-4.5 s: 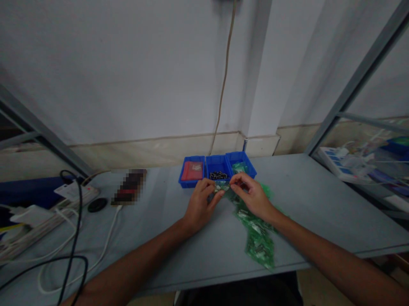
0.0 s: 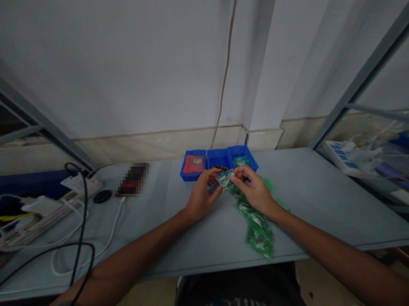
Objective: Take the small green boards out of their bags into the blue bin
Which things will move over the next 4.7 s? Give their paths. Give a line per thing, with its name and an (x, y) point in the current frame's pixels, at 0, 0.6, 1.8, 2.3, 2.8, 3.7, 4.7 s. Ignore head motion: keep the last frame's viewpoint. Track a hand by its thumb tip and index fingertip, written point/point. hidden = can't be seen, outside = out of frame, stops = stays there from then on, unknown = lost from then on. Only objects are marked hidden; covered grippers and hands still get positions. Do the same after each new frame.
left hand: (220, 186)/(220, 171) (220, 182)/(221, 184) (221, 182)/(222, 184) (224, 184)/(219, 186) (223, 186)/(225, 174) (225, 186)/(225, 183) (222, 183)/(219, 190)
right hand: (232, 178)/(234, 176) (231, 178)/(229, 179) (232, 177)/(231, 179) (232, 177)/(235, 173) (234, 175)/(239, 175) (232, 177)/(232, 179) (229, 181)/(237, 189)

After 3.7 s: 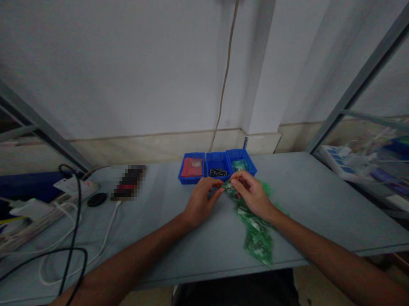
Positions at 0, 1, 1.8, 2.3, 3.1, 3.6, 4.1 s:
left hand: (223, 190)/(223, 187) (220, 186)/(217, 194) stops
right hand: (231, 181)/(231, 183) (228, 185)/(236, 193) (228, 184)/(229, 184) (227, 185)/(227, 182) (229, 183)/(229, 186) (229, 183)/(229, 185) (228, 184)/(231, 188)

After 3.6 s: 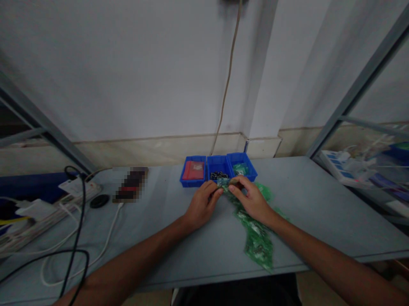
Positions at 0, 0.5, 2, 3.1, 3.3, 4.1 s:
left hand: (223, 189)/(221, 197) (221, 189)/(220, 198) (222, 191)/(219, 195) (221, 196)/(226, 184) (222, 194)/(225, 189) (221, 191)/(223, 194)
right hand: (230, 187)/(230, 188) (229, 187)/(232, 191) (229, 190)/(236, 196) (233, 184)/(237, 192) (233, 185)/(235, 194) (228, 190)/(230, 193)

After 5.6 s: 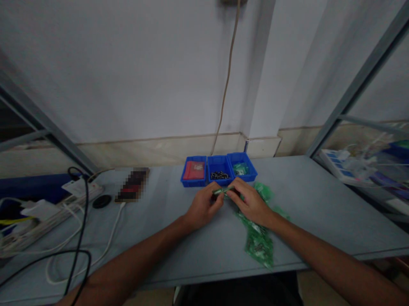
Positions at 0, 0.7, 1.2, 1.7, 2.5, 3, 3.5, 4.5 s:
left hand: (224, 195)/(222, 201) (224, 190)/(223, 198) (224, 190)/(221, 196) (221, 189)/(219, 194) (224, 193)/(225, 186) (221, 189)/(222, 190) (222, 192)/(218, 183) (227, 197)/(224, 186)
right hand: (229, 192)/(228, 196) (230, 188)/(230, 190) (229, 189)/(231, 194) (228, 191)/(233, 196) (230, 187)/(234, 195) (237, 188)/(228, 189) (231, 189)/(227, 184) (233, 185)/(232, 185)

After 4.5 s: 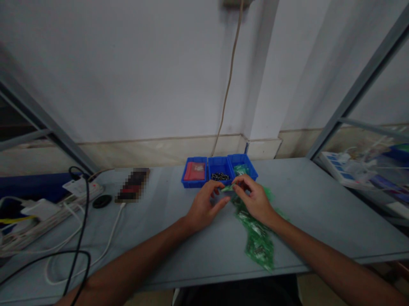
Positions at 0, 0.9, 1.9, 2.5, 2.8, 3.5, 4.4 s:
small green bagged circuit board: (228, 189) (229, 190) (228, 186) (225, 188) (225, 190) (225, 187) (240, 169)
left hand: (228, 198)/(225, 188) (227, 199)/(231, 187) (216, 189)/(225, 186) (221, 189)/(222, 191) (222, 190)/(221, 193) (223, 191)/(225, 188) (233, 207)/(233, 208)
right hand: (234, 186)/(233, 187) (236, 183)/(235, 183) (235, 183)/(236, 185) (234, 184)/(231, 188) (232, 187)/(236, 187) (234, 187)/(230, 185) (245, 174)/(245, 167)

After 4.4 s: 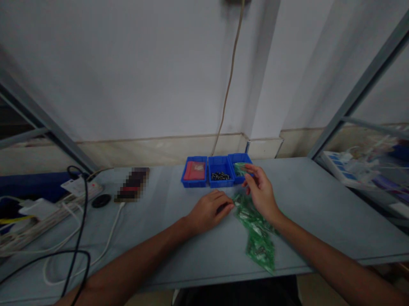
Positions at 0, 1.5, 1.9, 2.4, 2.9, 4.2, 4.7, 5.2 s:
small green bagged circuit board: (245, 216) (229, 188) (224, 187) (227, 184) (229, 190) stops
left hand: (234, 207)/(234, 208) (218, 188)/(225, 179) (223, 190)/(221, 198) (221, 190)/(221, 179) (224, 194)/(227, 187) (222, 189)/(220, 198) (222, 193)/(224, 183) (227, 195)/(228, 184)
right hand: (246, 174)/(245, 167) (235, 184)/(233, 180) (232, 187)/(228, 187) (233, 185)/(234, 181) (233, 184)/(234, 183) (230, 188)/(235, 195) (232, 186)/(240, 196) (231, 186)/(240, 197)

